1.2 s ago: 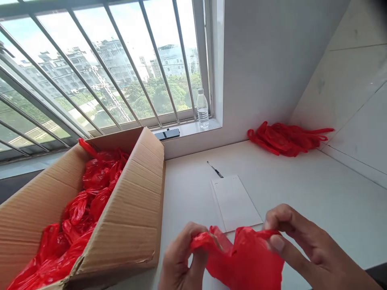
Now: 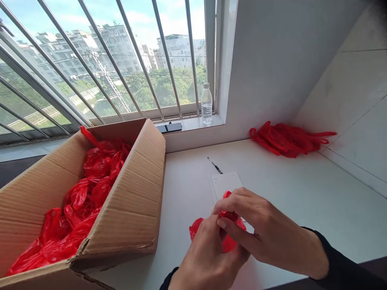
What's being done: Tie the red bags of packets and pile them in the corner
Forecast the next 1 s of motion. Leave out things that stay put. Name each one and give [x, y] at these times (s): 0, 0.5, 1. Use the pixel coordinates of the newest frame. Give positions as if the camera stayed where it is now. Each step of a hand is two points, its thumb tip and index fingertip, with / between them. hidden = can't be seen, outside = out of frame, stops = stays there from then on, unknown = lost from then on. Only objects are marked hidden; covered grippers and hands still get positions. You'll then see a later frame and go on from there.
red plastic bag: [225, 231] [218, 230] [216, 233]
left hand: [244, 227]/[240, 230] [213, 200]/[218, 212] [206, 219]/[213, 211]
right hand: [227, 219]/[219, 221] [228, 216]/[224, 214] [215, 214]/[207, 206]

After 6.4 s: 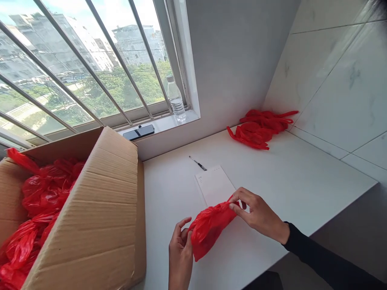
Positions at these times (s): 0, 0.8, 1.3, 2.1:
left hand: [198, 225]/[193, 216] [207, 236]/[209, 220] [207, 230]/[208, 222] [195, 232]/[185, 236]
right hand: [231, 205]/[231, 210] [229, 214]/[228, 218] [232, 212]/[230, 213] [240, 225]/[243, 231]

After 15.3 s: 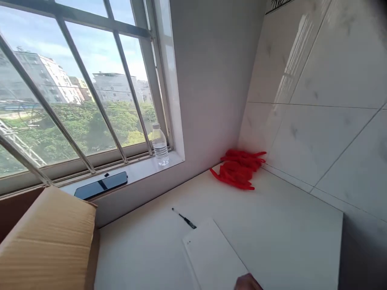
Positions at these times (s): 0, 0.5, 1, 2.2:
red plastic bag: [233, 176] [233, 173] [238, 251] outside

